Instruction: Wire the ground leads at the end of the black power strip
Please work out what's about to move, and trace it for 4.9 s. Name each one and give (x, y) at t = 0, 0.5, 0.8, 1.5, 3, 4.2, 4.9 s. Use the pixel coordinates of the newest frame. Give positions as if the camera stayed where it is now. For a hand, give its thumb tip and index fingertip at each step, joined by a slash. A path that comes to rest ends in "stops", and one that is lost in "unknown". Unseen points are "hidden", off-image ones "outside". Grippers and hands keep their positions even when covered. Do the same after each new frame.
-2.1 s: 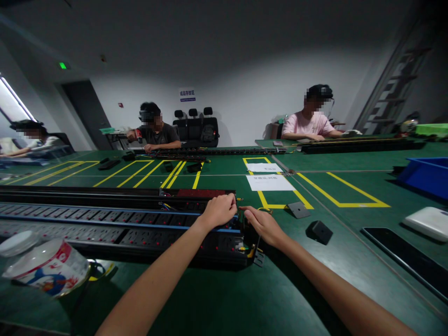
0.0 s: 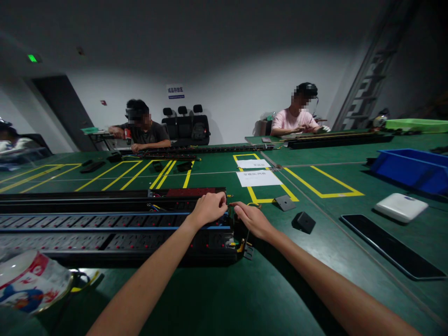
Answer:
right hand: (235, 207)/(229, 207) (235, 207)/(230, 207) (236, 206)/(230, 208) (235, 207)/(229, 208) (234, 208)/(229, 207) (238, 201)/(230, 203) (241, 198)/(232, 203)

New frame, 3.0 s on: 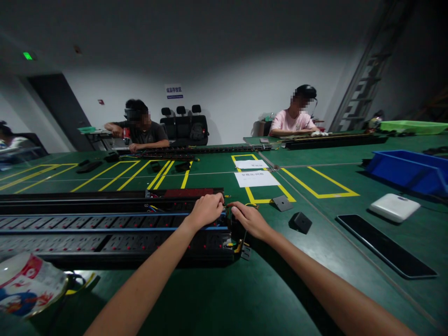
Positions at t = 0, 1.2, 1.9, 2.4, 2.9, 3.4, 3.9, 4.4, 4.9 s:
short yellow-green ground wire: (236, 204) (237, 201) (239, 202) (238, 201) (249, 205) (248, 203) (257, 196) stops
right hand: (232, 208)/(227, 208) (236, 202)/(227, 204) (238, 199)/(230, 203) (239, 199)/(230, 204) (264, 189)/(253, 196) (254, 193)/(248, 199) (246, 197)/(243, 197) (237, 205)/(236, 202) (233, 211)/(228, 206)

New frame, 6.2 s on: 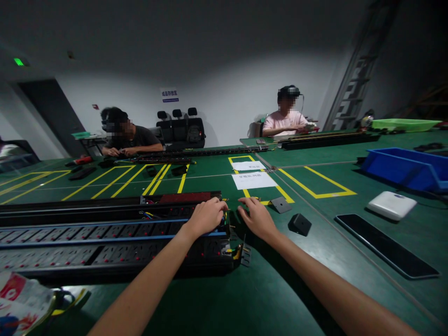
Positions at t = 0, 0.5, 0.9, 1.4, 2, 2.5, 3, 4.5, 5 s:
dark end cap with gray metal bracket: (281, 204) (274, 202) (266, 200) (246, 202) (243, 207) (240, 210) stops
right hand: (241, 206)/(239, 202) (265, 203)/(269, 197) (262, 200)/(262, 193) (243, 207)/(238, 195) (239, 210)/(235, 197) (238, 214)/(238, 196) (239, 210)/(239, 205) (247, 212)/(247, 210) (244, 214)/(244, 213)

